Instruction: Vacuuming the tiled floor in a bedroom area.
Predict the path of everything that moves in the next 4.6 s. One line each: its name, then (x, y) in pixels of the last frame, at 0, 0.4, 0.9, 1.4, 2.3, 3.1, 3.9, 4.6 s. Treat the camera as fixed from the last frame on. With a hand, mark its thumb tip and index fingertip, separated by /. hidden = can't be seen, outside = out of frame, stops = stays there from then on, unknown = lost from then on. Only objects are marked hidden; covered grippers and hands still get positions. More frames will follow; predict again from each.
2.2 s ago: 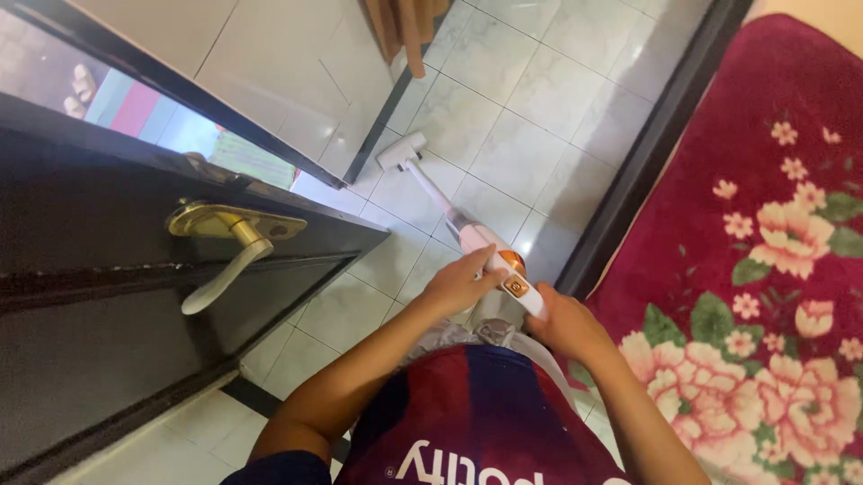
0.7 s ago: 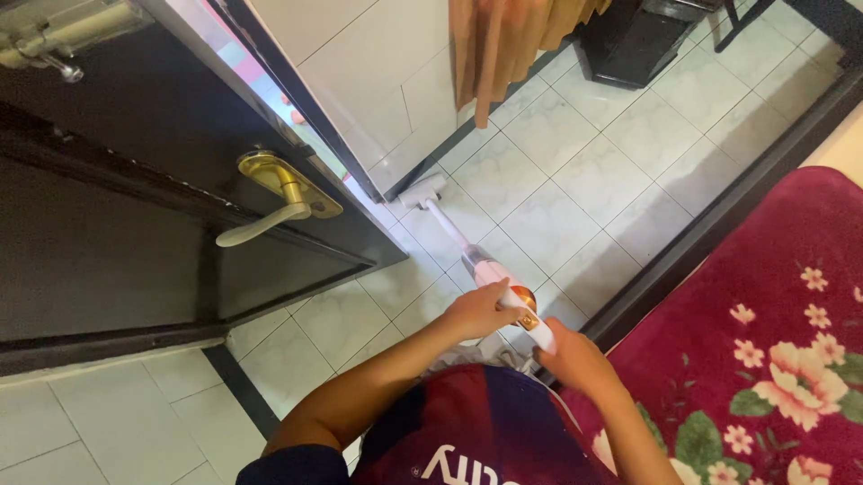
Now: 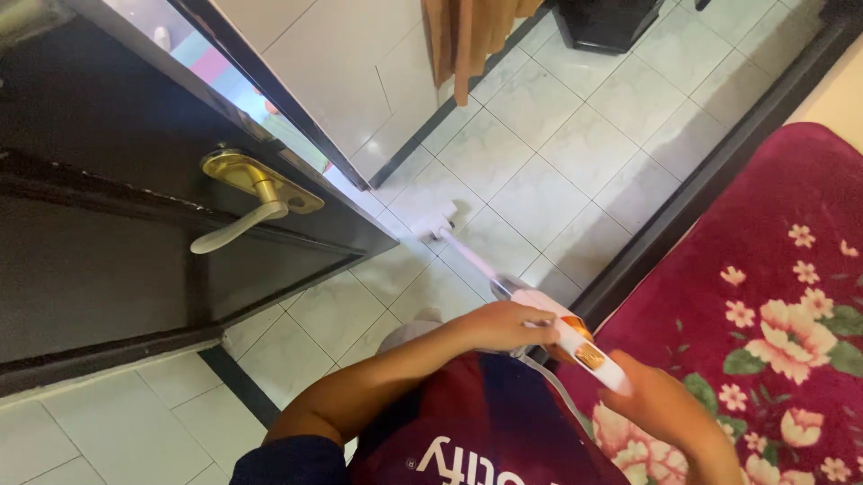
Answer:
white stick vacuum cleaner: (512, 291) (523, 297) (479, 265) (459, 260) (470, 269) (527, 358) (584, 356) (584, 393)
left hand: (549, 338)/(546, 323) (559, 350)/(554, 328) (518, 321)/(504, 294) (488, 321)/(472, 287) (476, 354)/(480, 337) (481, 350)/(488, 326) (497, 387)/(503, 359) (494, 367)/(498, 341)
right hand: (612, 404)/(609, 379) (625, 408)/(620, 388) (548, 357)/(556, 341) (512, 354)/(516, 334) (482, 373)/(499, 367) outside (545, 434)/(541, 452) outside

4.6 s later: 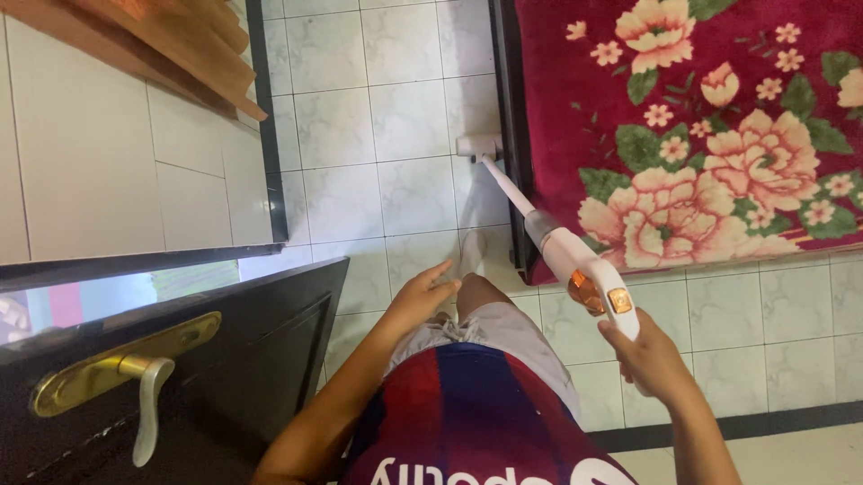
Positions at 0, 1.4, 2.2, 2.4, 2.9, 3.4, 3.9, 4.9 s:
white stick vacuum cleaner: (547, 233) (549, 128) (546, 143) (528, 123) (533, 147) (527, 158) (515, 143) (516, 152)
left hand: (464, 288)/(455, 265) (511, 171)/(496, 161) (559, 199)/(542, 186) (546, 198)/(531, 185) (539, 205)/(522, 178) (544, 201)/(542, 163) (529, 185)/(539, 150) (543, 198)/(546, 166)
right hand: (600, 325)/(613, 337) (596, 217)/(608, 215) (593, 228)/(599, 230) (558, 204)/(572, 203) (595, 230)/(600, 222) (603, 242)/(586, 213) (582, 220)/(573, 206) (598, 232)/(598, 212)

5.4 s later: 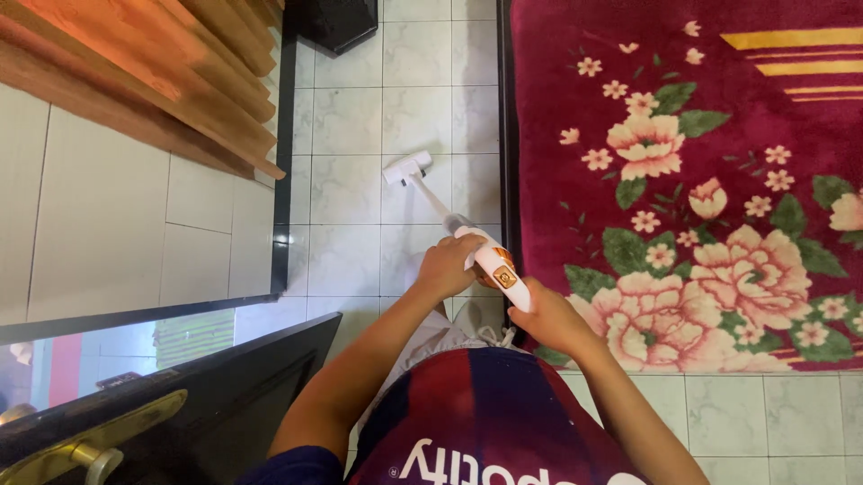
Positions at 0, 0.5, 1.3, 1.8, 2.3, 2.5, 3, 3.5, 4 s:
white stick vacuum cleaner: (461, 229) (479, 279) (426, 225) (419, 224) (446, 271) (441, 267) (380, 209) (324, 174) (317, 166)
left hand: (477, 269)/(483, 244) (495, 319)/(502, 297) (441, 264)/(446, 236) (435, 260)/(440, 235) (472, 308)/(478, 284) (467, 304)/(475, 278) (406, 248)/(409, 224) (358, 216)/(357, 188) (354, 207)/(350, 180)
right hand: (510, 316)/(516, 292) (553, 375)/(551, 349) (480, 300)/(483, 275) (472, 301)/(476, 276) (532, 358)/(533, 334) (529, 353)/(531, 328) (450, 284)/(454, 259) (380, 238)/(388, 219) (372, 226)/(382, 204)

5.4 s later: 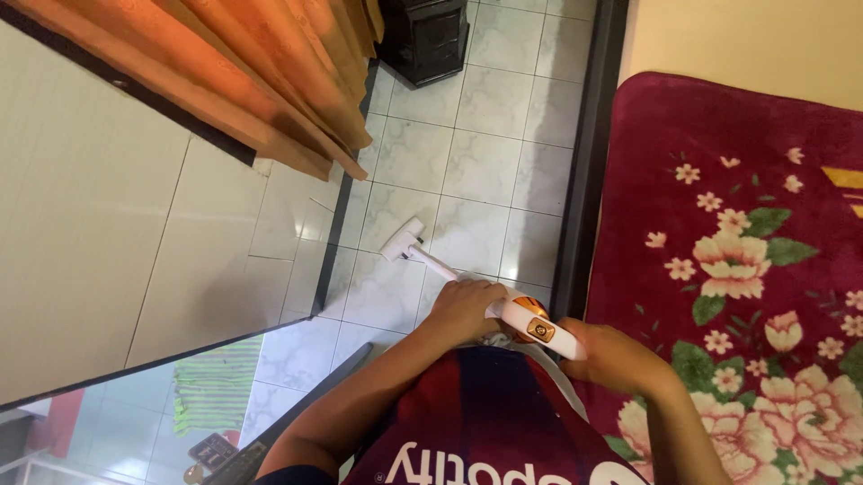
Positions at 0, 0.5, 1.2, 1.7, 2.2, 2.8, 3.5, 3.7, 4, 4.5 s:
white stick vacuum cleaner: (469, 287) (469, 280) (433, 253) (436, 265) (455, 279) (455, 274) (433, 266) (422, 258) (424, 257) (458, 283)
left hand: (503, 327)/(498, 303) (495, 318)/(497, 295) (451, 292)/(452, 265) (457, 304)/(457, 278) (476, 317)/(479, 289) (488, 306)/(487, 279) (462, 306)/(463, 281) (447, 301)/(446, 274) (450, 297)/(450, 270) (491, 319)/(490, 291)
right hand: (572, 373)/(559, 344) (558, 362)/(545, 327) (499, 325)/(495, 294) (505, 341)/(505, 311) (534, 355)/(540, 335) (535, 340)/(540, 316) (503, 341)/(505, 317) (483, 333)/(487, 312) (483, 327)/(492, 306) (541, 354)/(546, 329)

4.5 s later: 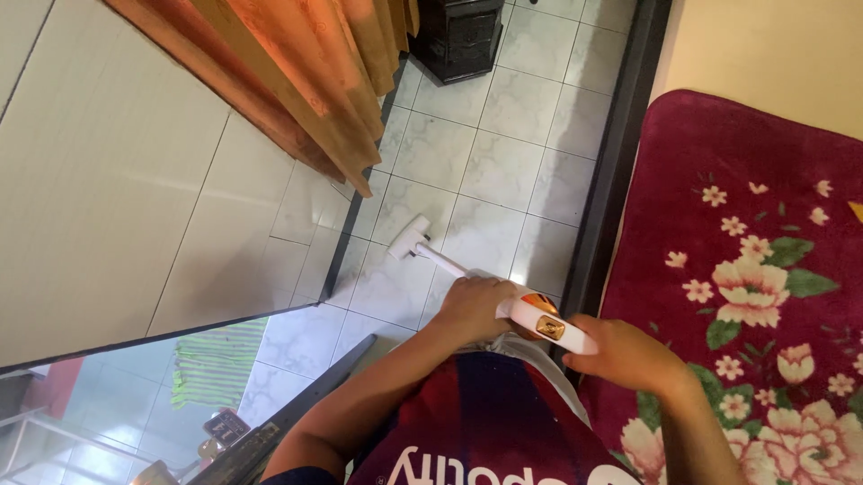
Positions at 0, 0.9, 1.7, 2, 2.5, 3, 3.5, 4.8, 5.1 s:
white stick vacuum cleaner: (483, 283) (457, 270) (457, 268) (451, 252) (454, 254) (432, 223) (425, 185) (464, 129) (483, 144)
left hand: (513, 322)/(513, 294) (486, 307)/(485, 280) (477, 307)/(485, 281) (468, 294)/(476, 266) (469, 299)/(475, 274) (440, 275)/(432, 247) (435, 279)/(426, 260) (404, 112)/(405, 105) (408, 104)/(408, 100)
right hand: (565, 362)/(569, 337) (533, 342)/(533, 313) (520, 343)/(528, 328) (506, 327)/(516, 316) (496, 347)/(508, 325) (458, 306)/(459, 294) (437, 250)/(443, 246) (517, 196)/(533, 201) (540, 217)/(556, 226)

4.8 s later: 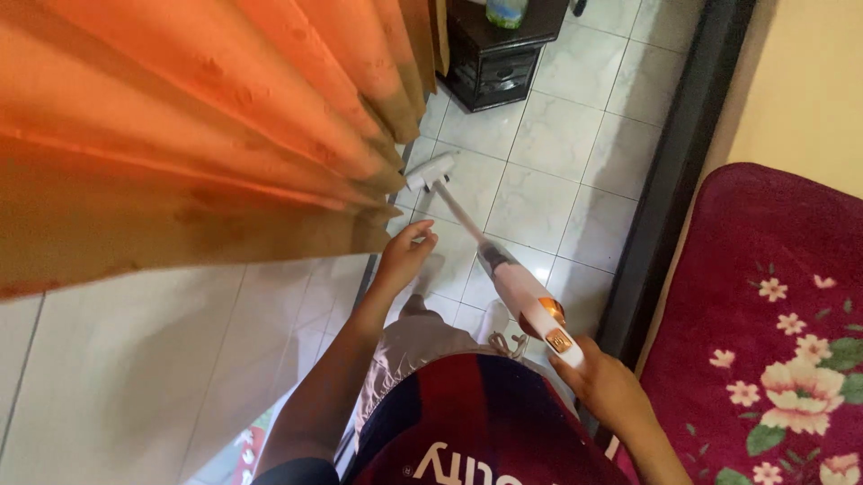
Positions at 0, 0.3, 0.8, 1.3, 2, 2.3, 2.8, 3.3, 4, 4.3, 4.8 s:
white stick vacuum cleaner: (499, 263) (518, 280) (499, 238) (516, 253) (529, 268) (523, 250) (519, 247) (511, 253) (498, 240) (530, 241) (532, 243)
left hand: (433, 240)/(433, 225) (437, 228)/(437, 214) (457, 224)/(459, 211) (462, 263)/(458, 248) (460, 309)/(455, 294) (453, 321)/(447, 306) (475, 324)/(469, 305) (527, 328)/(519, 300) (508, 332)/(500, 306) (510, 328)/(503, 305) (515, 328)/(508, 304)
right hand: (555, 361)/(572, 357) (581, 396)/(597, 395) (549, 338)/(563, 328) (578, 347)/(591, 339) (582, 356)/(599, 351) (574, 327)/(592, 312) (558, 325)/(576, 315) (552, 334)/(552, 316) (521, 306)/(526, 301) (592, 321)/(599, 309) (577, 325)/(591, 319)

